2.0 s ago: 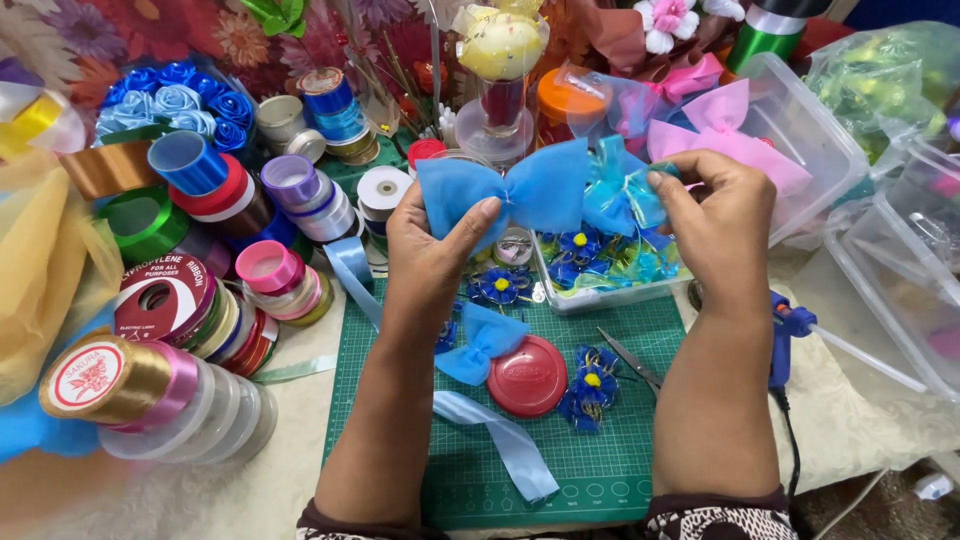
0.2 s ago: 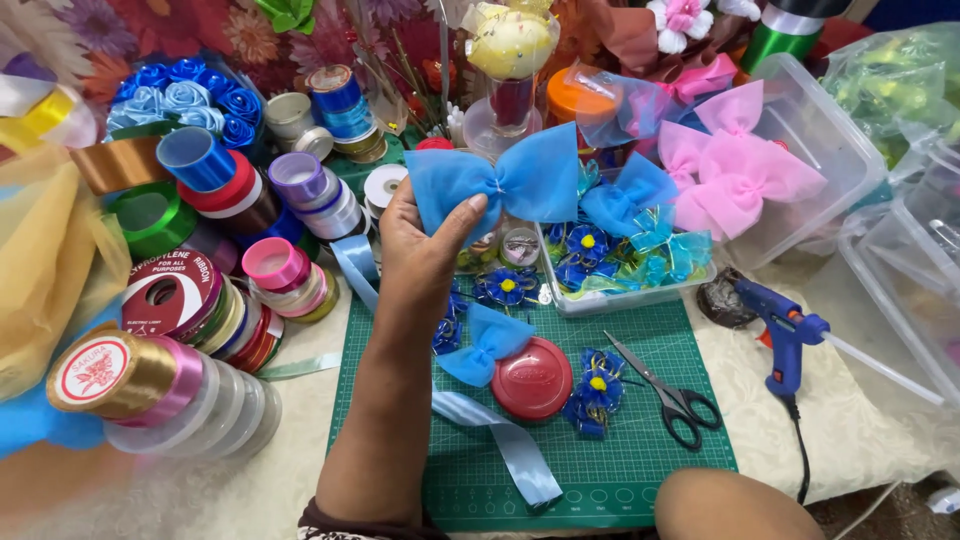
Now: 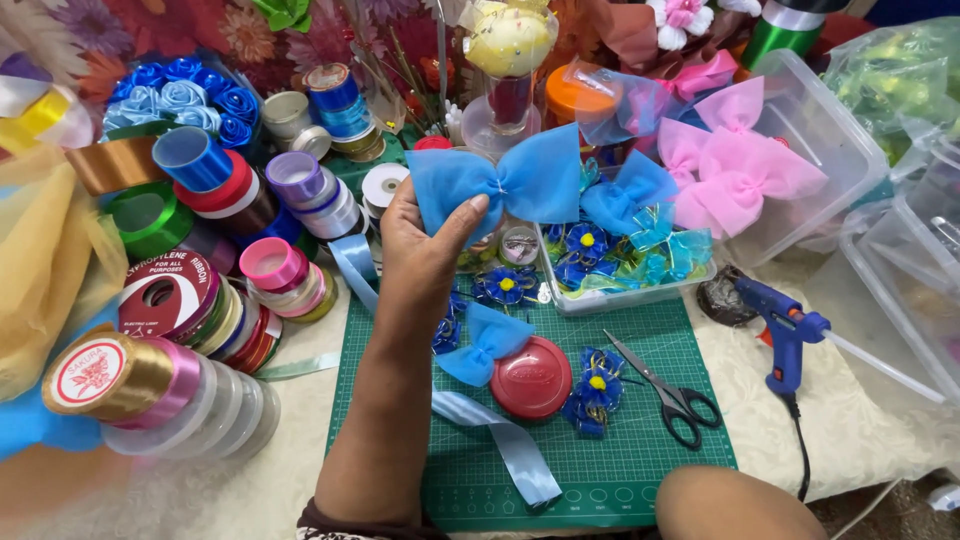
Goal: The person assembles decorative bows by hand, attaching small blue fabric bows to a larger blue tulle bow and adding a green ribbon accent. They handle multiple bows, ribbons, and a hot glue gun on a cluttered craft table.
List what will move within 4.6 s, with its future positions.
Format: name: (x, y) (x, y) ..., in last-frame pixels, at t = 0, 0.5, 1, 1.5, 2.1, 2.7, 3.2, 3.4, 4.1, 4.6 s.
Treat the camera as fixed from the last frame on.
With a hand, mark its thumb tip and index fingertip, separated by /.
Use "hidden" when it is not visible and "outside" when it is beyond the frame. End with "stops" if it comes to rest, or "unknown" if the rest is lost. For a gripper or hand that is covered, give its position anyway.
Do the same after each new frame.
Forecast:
large blue tulle bow: (499, 189) (504, 188) (499, 185) (499, 184) (539, 228) (563, 230) (685, 255) (718, 269) (782, 299) (798, 301)
left hand: (492, 196)/(467, 169) (496, 196)/(473, 172) (482, 194)/(468, 162) (492, 194)/(469, 171) (531, 232)/(516, 197) (543, 230)/(537, 190) (363, 181)/(344, 148) (323, 177)/(317, 133) (340, 153)/(335, 107) (335, 155)/(330, 107)

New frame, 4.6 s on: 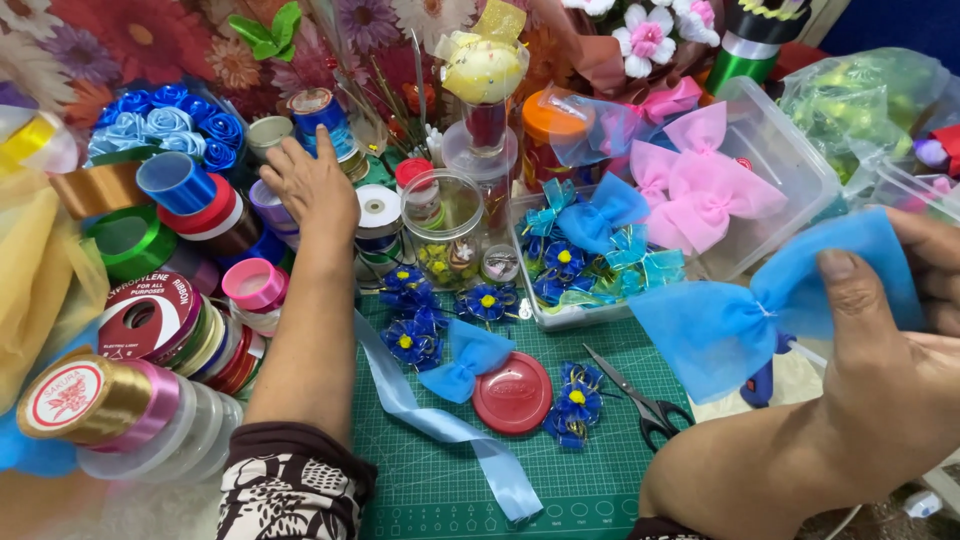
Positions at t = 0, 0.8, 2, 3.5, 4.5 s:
large blue tulle bow: (766, 309) (754, 304) (804, 279) (517, 255) (510, 261)
left hand: (325, 175)/(319, 129) (224, 180)/(168, 134) (212, 180)/(174, 154) (498, 259)/(450, 174) (502, 273)/(458, 177)
right hand: (837, 243)/(880, 220) (822, 237)/(868, 217) (891, 241)/(885, 332) (541, 245)/(554, 193) (564, 259)/(567, 210)

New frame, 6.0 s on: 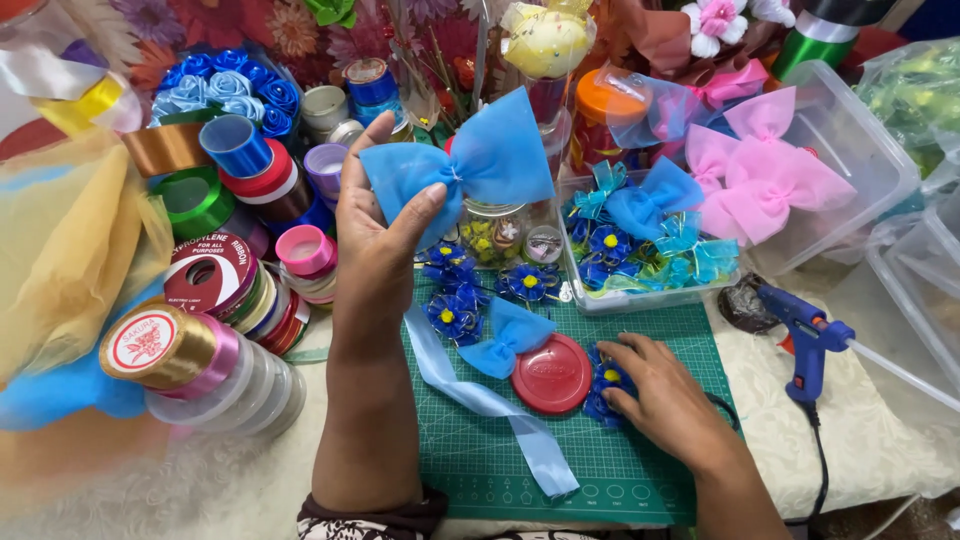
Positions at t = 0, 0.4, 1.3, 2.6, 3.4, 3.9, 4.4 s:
large blue tulle bow: (453, 172) (463, 146) (577, 203) (615, 250) stops
dark blue flower bow with yellow center: (609, 382) (615, 380) (631, 332) (847, 198) (727, 177) (655, 164) (547, 198)
small blue satin ribbon roll: (235, 144) (235, 144) (235, 144) (235, 144) (225, 108) (478, 123) (526, 158)
left hand: (437, 185)/(388, 116) (443, 183)/(405, 123) (554, 220)/(544, 200) (595, 225)/(576, 170) (253, 125)/(237, 117) (478, 157)/(485, 135) (543, 207)/(559, 195)
right hand: (604, 393)/(599, 344) (604, 395)/(601, 354) (657, 342)/(660, 320) (901, 217)/(932, 203) unknown

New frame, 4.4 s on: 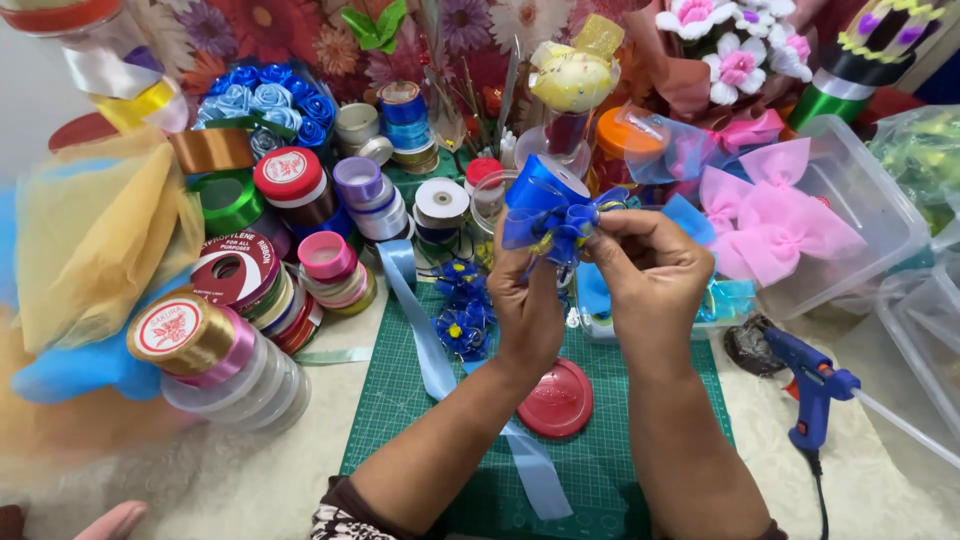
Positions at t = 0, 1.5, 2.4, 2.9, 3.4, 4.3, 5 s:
dark blue flower bow with yellow center: (562, 229) (607, 311) (411, 353) stops
small blue satin ribbon roll: (546, 191) (272, 153) (276, 155) (269, 141) (216, 100) (214, 115) (303, 176)
stack of red, white and brown ribbon rolls: (295, 186) (302, 186) (305, 182) (302, 171) (265, 142) (263, 151) (325, 203)
wide royal blue satin ribbon roll: (331, 224) hidden hidden hidden (323, 200) (350, 202) (480, 257)
left hand: (558, 237)/(574, 227) (314, 197)/(260, 181) (339, 196)/(231, 172) (338, 184)/(223, 150) (304, 157)/(163, 113) (304, 165)/(181, 136) (335, 225)/(281, 194)
right hand: (589, 228)/(599, 220) (632, 312)/(637, 300) (374, 243)/(362, 234) (359, 242)/(348, 221) (328, 226)/(321, 221) (381, 224)/(363, 207) (522, 278)/(498, 254)

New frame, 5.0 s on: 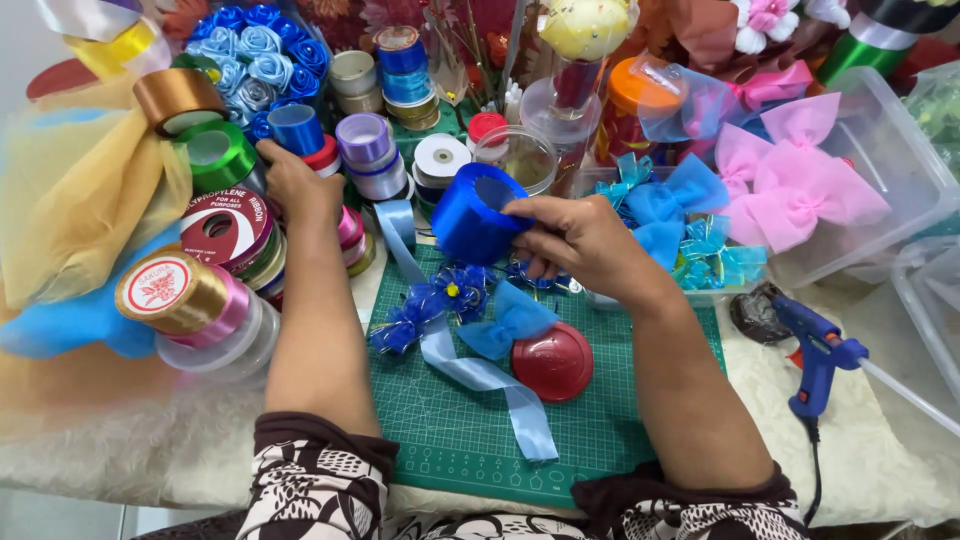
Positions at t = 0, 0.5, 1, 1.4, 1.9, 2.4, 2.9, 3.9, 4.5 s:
small blue tulle bow: (504, 322) (504, 322) (504, 322) (504, 322) (560, 261) (551, 357) stops
dark blue flower bow with yellow center: (537, 276) (537, 276) (537, 276) (537, 276) (537, 276) (537, 276) (523, 274) (527, 165) (529, 169)
wide royal blue satin ribbon roll: (480, 214) (506, 205) (524, 243) (488, 159) (459, 129) (414, 121) (408, 122) (517, 145) (542, 145)
left hand: (331, 182)/(272, 148) (321, 180)/(255, 142) (528, 242)/(512, 210) (454, 137)/(492, 138) (427, 117)/(460, 118) (360, 126)/(393, 94) (361, 127)/(386, 98) (486, 143)/(506, 130) (543, 175)/(512, 136)
right hand: (524, 238)/(500, 212) (543, 246)/(535, 214) (564, 262)/(561, 219) (539, 314)/(537, 273) (599, 263)/(599, 247) (669, 286)/(669, 269) (531, 289)/(526, 268) (554, 175)/(553, 142) (555, 190)/(556, 156)

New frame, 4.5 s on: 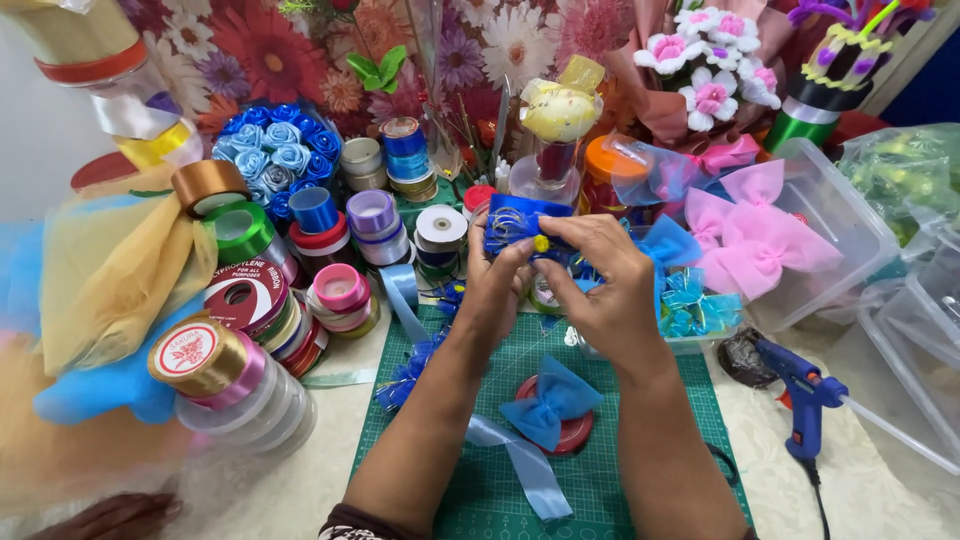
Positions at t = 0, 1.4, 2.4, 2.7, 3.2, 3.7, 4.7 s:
small blue tulle bow: (549, 403) (549, 403) (549, 403) (549, 403) (549, 403) (523, 384) (569, 275)
dark blue flower bow with yellow center: (518, 235) (501, 244) (458, 232) (452, 231) (449, 229) (441, 231) (510, 241)
wide royal blue satin ribbon roll: (528, 214) (522, 218) (456, 205) (448, 203) (444, 201) (436, 201) (505, 213)
left hand: (530, 240)/(501, 207) (520, 246)/(479, 212) (465, 231)/(420, 214) (460, 229)/(407, 208) (461, 227)/(399, 207) (457, 224)/(392, 207) (527, 239)/(465, 206)
right hand: (540, 253)/(539, 225) (535, 248)/(524, 222) (584, 245)/(582, 228) (578, 246)/(575, 237) (542, 358)/(530, 328) (538, 359)/(526, 348) (581, 240)/(568, 237)

